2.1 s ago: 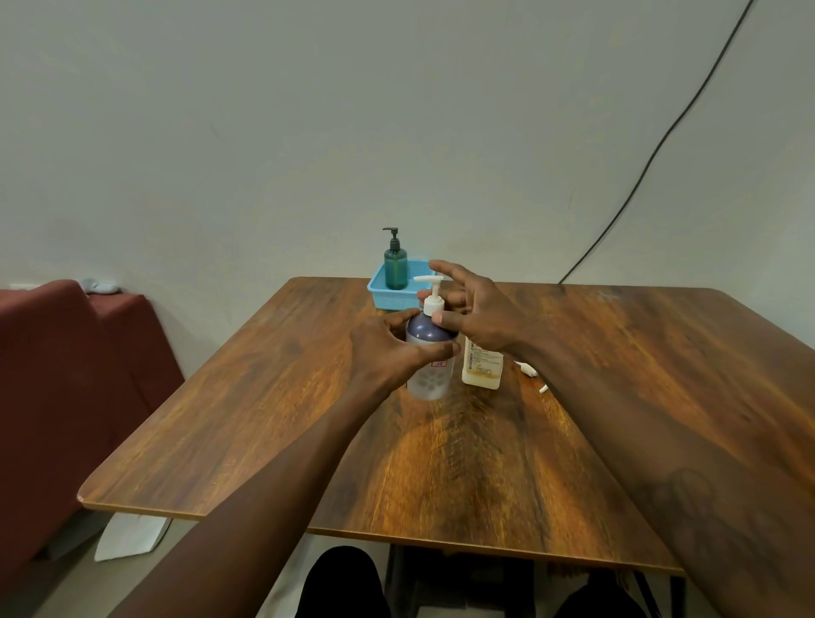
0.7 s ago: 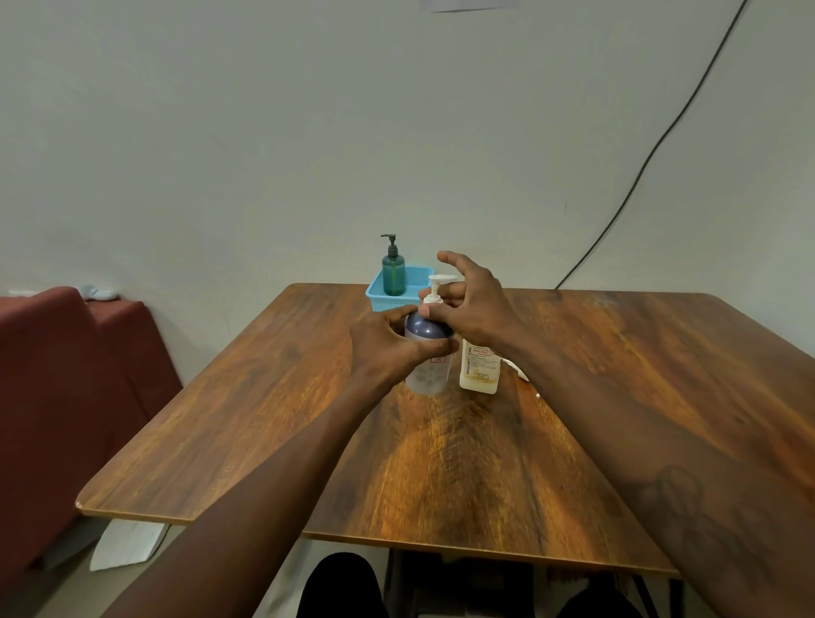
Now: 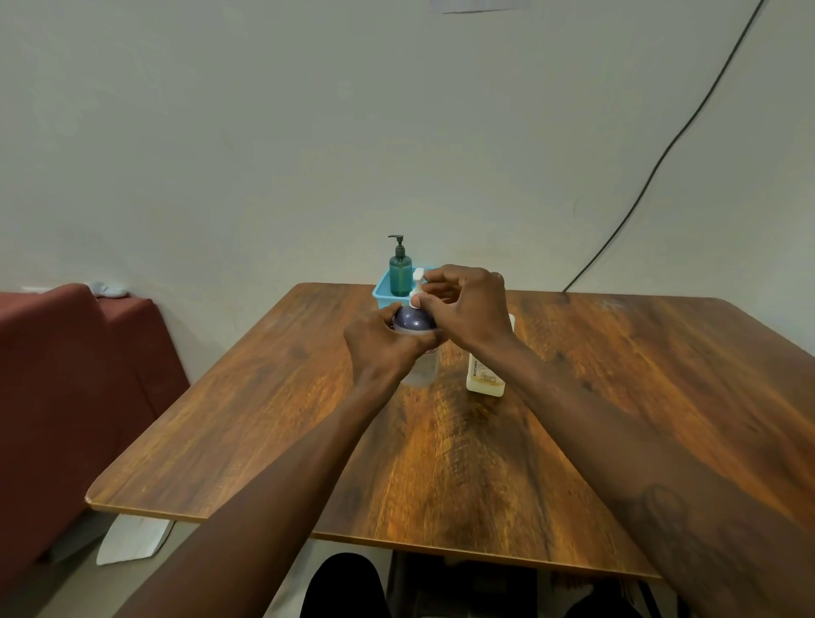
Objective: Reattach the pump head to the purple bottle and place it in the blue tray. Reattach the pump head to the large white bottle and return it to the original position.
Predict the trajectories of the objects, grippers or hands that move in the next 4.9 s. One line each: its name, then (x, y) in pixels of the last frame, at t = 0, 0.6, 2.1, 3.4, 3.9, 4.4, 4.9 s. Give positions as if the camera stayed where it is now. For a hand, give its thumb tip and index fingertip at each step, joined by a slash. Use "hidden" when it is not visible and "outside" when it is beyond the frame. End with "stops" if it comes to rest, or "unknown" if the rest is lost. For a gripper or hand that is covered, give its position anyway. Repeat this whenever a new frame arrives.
purple bottle: (416, 347) (422, 340) (395, 276) stops
small white pump head of the purple bottle: (418, 285) (424, 280) (395, 240) (399, 248) stops
large white bottle: (488, 366) (488, 366) (488, 366) (488, 366) (486, 353) (481, 352) (475, 351)
white pump head of the large bottle: (534, 376) (534, 376) (534, 376) (534, 376) (534, 376) (532, 376) (520, 346)
left hand: (443, 325)/(413, 305) (441, 326)/(415, 295) (405, 269)/(390, 269) (463, 279)/(458, 270) (492, 354)/(489, 318) (487, 353)/(476, 313) (479, 350)/(469, 314)
right hand: (415, 295)/(426, 277) (413, 269)/(423, 265) (396, 254)/(402, 252) (475, 281)/(475, 265) (521, 356)/(524, 346) (539, 382)/(519, 373) (522, 355)/(519, 344)

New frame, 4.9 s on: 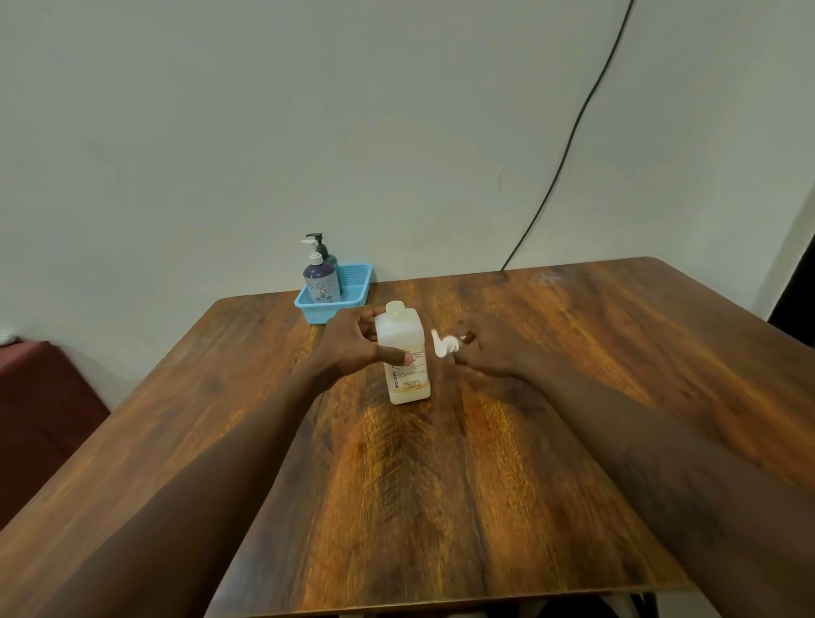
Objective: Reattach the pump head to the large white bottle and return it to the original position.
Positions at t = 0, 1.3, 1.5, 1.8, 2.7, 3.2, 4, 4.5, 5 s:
large white bottle: (404, 356) (436, 334) (434, 335) (432, 342) (424, 333) stops
white pump head of the large bottle: (448, 344) (438, 238) (437, 241) (442, 250) (434, 238) (416, 228) (425, 232) stops
left hand: (402, 357)/(391, 317) (448, 320)/(423, 280) (446, 320)/(428, 281) (445, 324)/(426, 285) (445, 314)/(417, 279) (437, 305)/(415, 269) (437, 307)/(423, 275) stops
right hand: (451, 353)/(448, 341) (437, 249)/(427, 241) (438, 259)/(425, 250) (429, 282)/(434, 268) (399, 262)/(432, 249) (425, 250)/(421, 219) (411, 257)/(412, 245) (417, 269)/(434, 245) (421, 259)/(421, 239)

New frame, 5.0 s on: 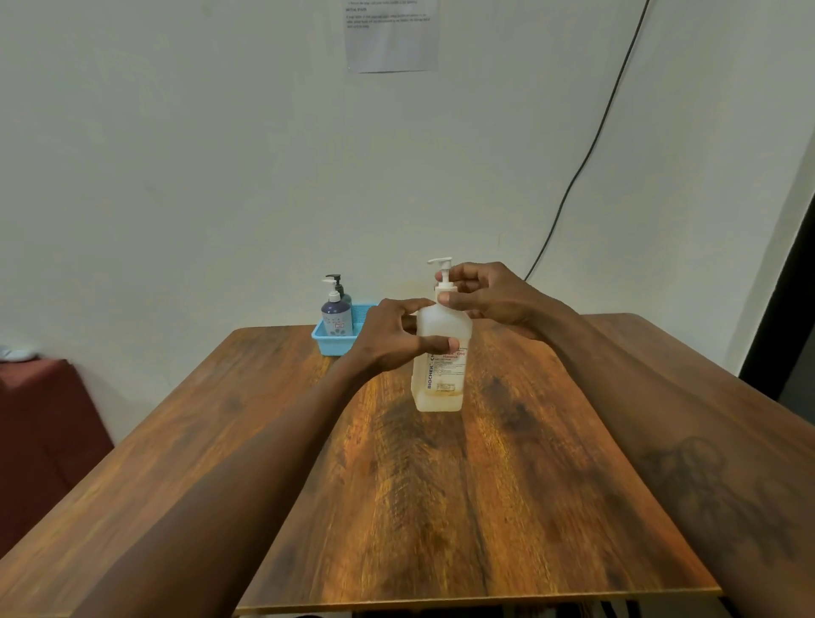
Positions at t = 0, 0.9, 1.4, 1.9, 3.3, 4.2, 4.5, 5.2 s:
large white bottle: (441, 357) (450, 347) (451, 338) (450, 340) (479, 329) (560, 266) (559, 280) (551, 289)
white pump head of the large bottle: (444, 276) (455, 269) (457, 258) (458, 262) (481, 269) (562, 231) (563, 252) (552, 262)
left hand: (451, 340)/(441, 313) (467, 326)/(448, 308) (467, 316)/(444, 294) (467, 321)/(445, 295) (493, 322)/(471, 293) (568, 264)/(551, 250) (563, 283)/(550, 269) (555, 292)/(540, 277)
right hand: (440, 299)/(438, 284) (448, 276)/(462, 281) (455, 274)/(448, 263) (440, 283)/(455, 269) (471, 286)/(484, 273) (553, 240)/(562, 234) (554, 260)/(563, 254) (548, 271)/(556, 266)

